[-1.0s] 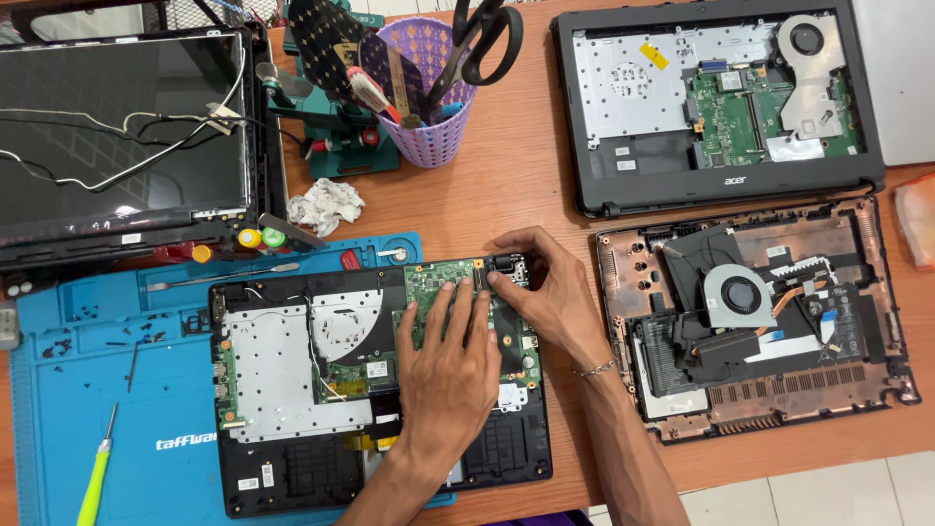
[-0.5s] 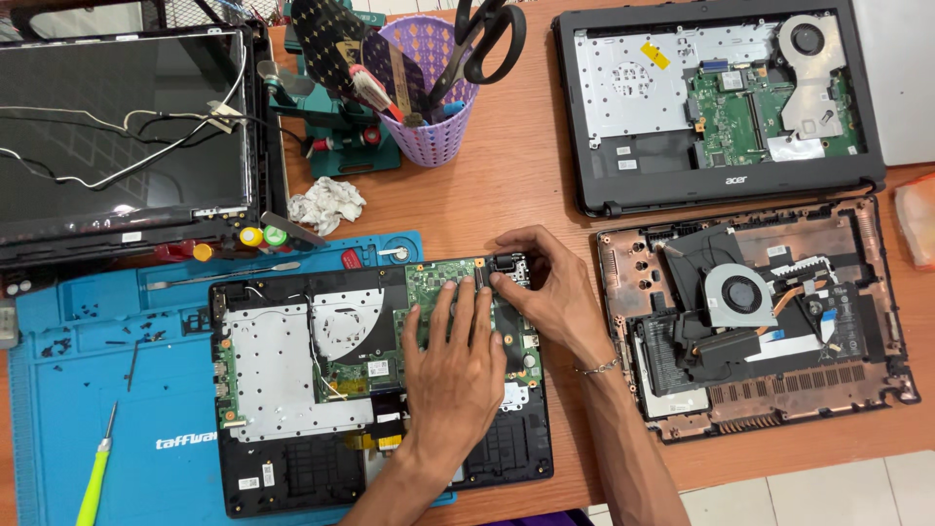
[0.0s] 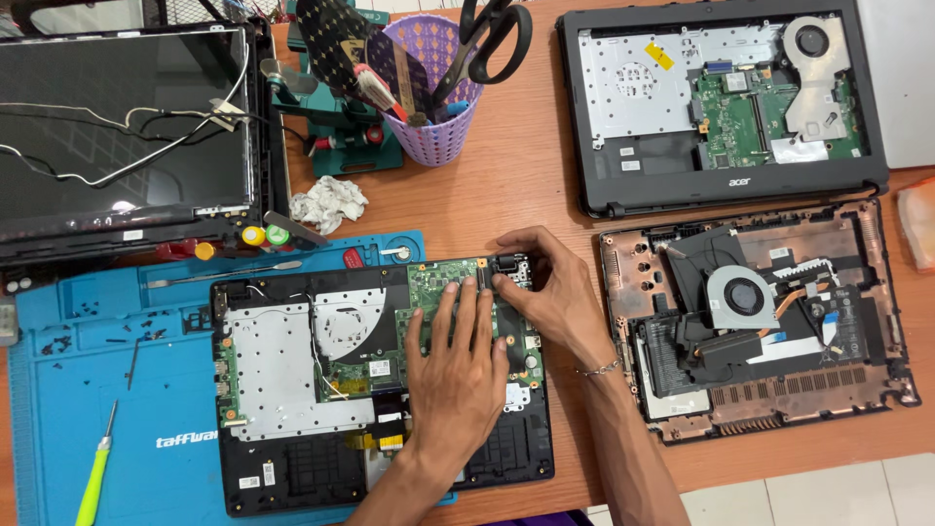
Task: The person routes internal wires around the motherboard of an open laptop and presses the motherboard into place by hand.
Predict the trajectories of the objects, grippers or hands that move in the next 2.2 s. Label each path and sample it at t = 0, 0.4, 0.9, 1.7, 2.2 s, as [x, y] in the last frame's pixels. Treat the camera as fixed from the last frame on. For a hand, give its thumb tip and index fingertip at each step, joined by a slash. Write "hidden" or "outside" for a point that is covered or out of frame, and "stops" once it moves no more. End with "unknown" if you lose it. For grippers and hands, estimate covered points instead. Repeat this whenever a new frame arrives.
left hand: [501, 344]/[483, 297] [500, 345]/[482, 296] [501, 346]/[482, 295] [502, 335]/[485, 290] [504, 318]/[480, 280]

